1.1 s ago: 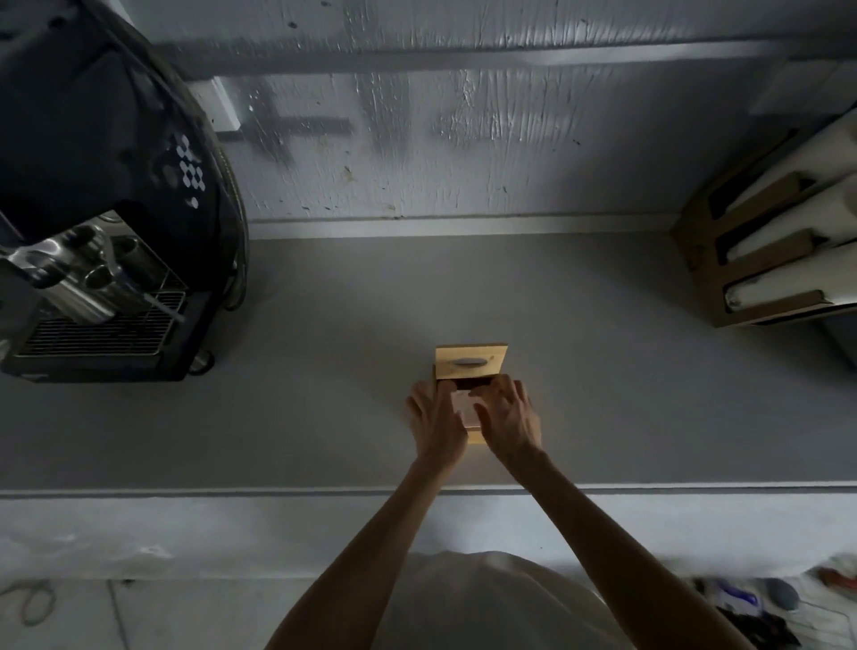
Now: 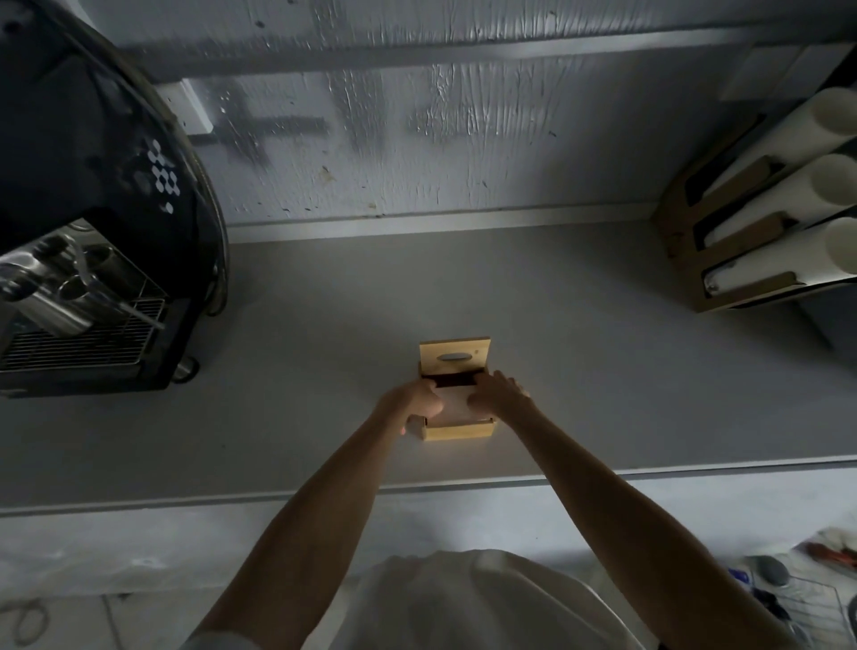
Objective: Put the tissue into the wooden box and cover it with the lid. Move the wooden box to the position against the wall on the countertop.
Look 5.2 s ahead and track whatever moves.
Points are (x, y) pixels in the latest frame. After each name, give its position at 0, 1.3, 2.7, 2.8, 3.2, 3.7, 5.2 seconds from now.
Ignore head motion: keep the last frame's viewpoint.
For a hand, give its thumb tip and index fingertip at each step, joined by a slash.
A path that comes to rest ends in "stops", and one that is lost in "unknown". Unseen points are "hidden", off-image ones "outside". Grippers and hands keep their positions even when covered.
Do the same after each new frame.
wooden tissue box: (458, 411) (458, 411) (458, 411) (458, 411) (458, 411) (460, 406) (565, 330)
wooden lid with oval slot: (455, 357) (455, 357) (455, 357) (455, 357) (456, 360) (457, 386) (556, 324)
left hand: (432, 408)/(432, 385) (434, 405)/(433, 388) (412, 344)/(416, 358) (415, 325)/(420, 343) (434, 346)/(435, 349) (439, 413)/(445, 379) (530, 364)/(522, 341)
right hand: (473, 401)/(477, 387) (473, 400)/(475, 389) (510, 358)/(500, 350) (512, 334)/(496, 337) (485, 350)/(477, 353) (488, 407)/(490, 369) (573, 364)/(577, 336)

